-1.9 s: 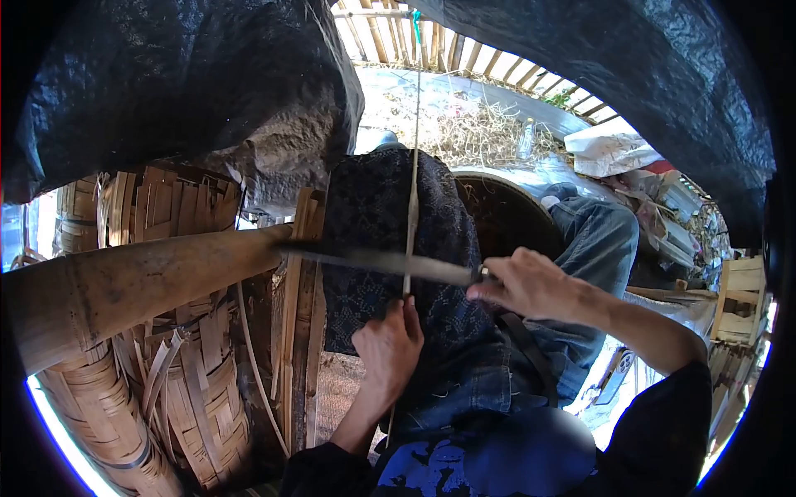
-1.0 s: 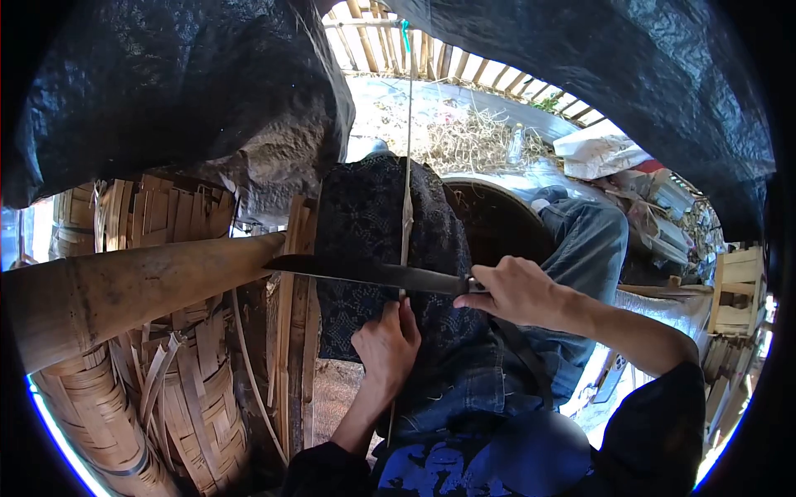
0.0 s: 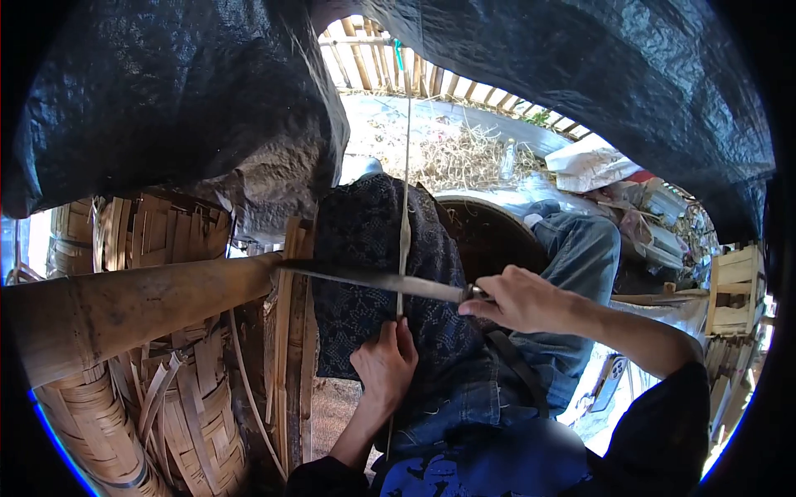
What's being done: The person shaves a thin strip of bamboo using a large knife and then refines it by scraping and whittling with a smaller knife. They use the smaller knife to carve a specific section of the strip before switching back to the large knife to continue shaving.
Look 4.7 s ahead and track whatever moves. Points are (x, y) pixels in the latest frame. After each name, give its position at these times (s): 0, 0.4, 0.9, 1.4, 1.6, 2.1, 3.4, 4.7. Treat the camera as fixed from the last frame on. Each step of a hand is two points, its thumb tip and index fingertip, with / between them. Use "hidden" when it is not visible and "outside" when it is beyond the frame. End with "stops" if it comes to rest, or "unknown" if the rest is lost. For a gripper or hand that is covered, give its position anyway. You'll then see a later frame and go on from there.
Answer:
large long-bladed knife: (392, 283) (386, 292) (390, 225) (358, 285) (361, 249) (383, 262) (392, 258) (400, 275)
thin bamboo strip: (405, 236) (402, 237) (388, 241) (359, 227) (360, 224) (389, 228) (385, 225) (391, 232)
left hand: (402, 322)/(397, 335) (400, 320)/(394, 334) (381, 313)/(385, 334) (355, 305)/(369, 325) (362, 304)/(374, 322) (385, 317)/(376, 309) (383, 304)/(369, 310) (379, 304)/(405, 309)
right hand: (462, 310)/(490, 301) (467, 315)/(495, 303) (450, 269)/(471, 267) (449, 318)/(472, 308) (443, 282)/(465, 276) (467, 308)/(488, 305) (459, 302)/(481, 308) (489, 316)/(509, 311)

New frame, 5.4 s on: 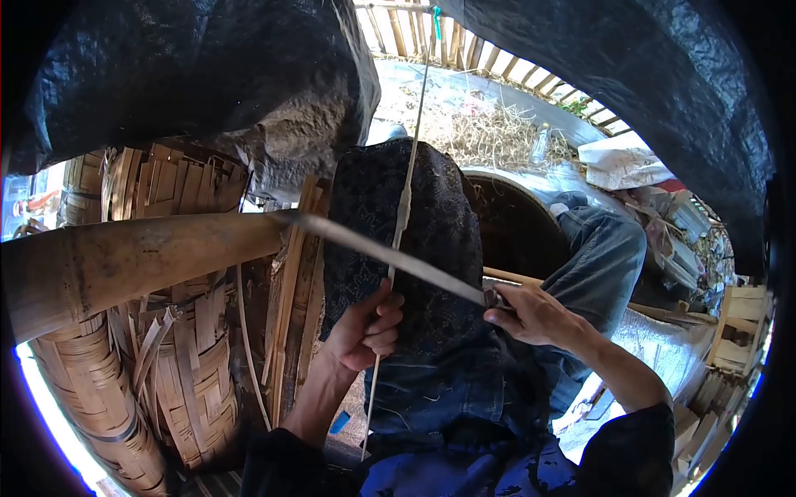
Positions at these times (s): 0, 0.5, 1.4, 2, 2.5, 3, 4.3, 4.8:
large long-bladed knife: (404, 262) (389, 226) (402, 224) (403, 219) (394, 236) (402, 244) (403, 263) (437, 192)
thin bamboo strip: (404, 207) (405, 206) (409, 195) (414, 193) (412, 194) (416, 200) (426, 216) (424, 220)
left hand: (380, 281)/(377, 313) (390, 285)/(387, 315) (392, 286)/(388, 313) (396, 291)/(396, 316) (392, 293)/(393, 319) (397, 297)/(404, 333) (397, 311)/(394, 347) (392, 311)/(388, 348)
right hand: (482, 317)/(489, 299) (465, 298)/(492, 289) (477, 291)/(504, 285) (479, 278)/(508, 272) (474, 292)/(501, 285) (487, 300)/(505, 284) (488, 303)/(504, 292) (490, 260)/(507, 263)

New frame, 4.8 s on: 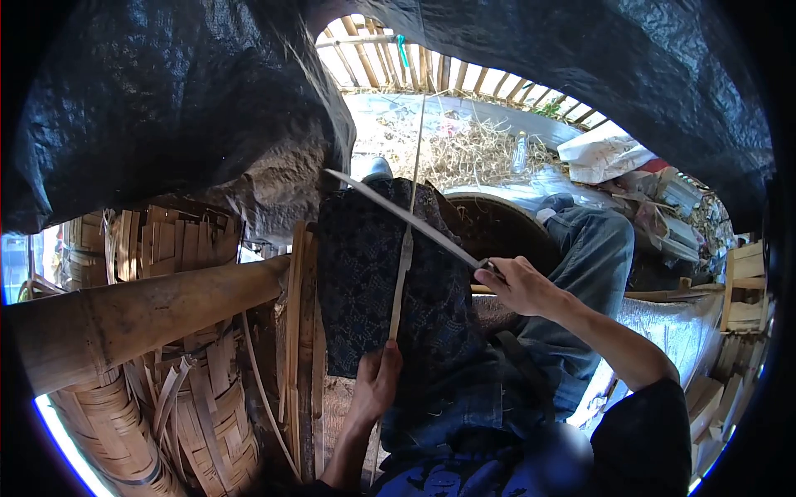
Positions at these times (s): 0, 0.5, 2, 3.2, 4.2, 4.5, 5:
large long-bladed knife: (417, 222) (445, 183) (580, 226) hidden hidden hidden hidden
thin bamboo strip: (407, 251) (405, 250) (352, 225) (408, 322) hidden hidden hidden
left hand: (388, 339)/(390, 373) (388, 339)/(389, 371) (360, 211)/(359, 245) (404, 334)/(393, 339) (433, 222)/(425, 214) (426, 151)/(425, 142) (295, 385)/(308, 383)
right hand: (475, 279)/(493, 279) (485, 237)/(499, 232) (602, 319)/(616, 295) (467, 248)/(467, 240) unknown

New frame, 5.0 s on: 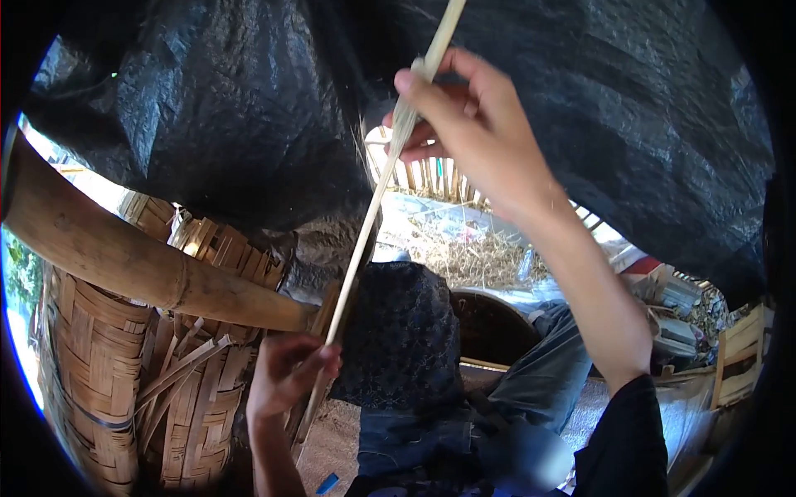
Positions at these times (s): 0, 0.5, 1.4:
thin bamboo strip: (407, 109) (369, 326) (394, 339)
left hand: (331, 349)/(336, 356) (339, 436)/(341, 439) (372, 435)/(369, 442)
right hand: (403, 80)/(404, 85) (368, 315)/(369, 321) (410, 255)/(413, 255)

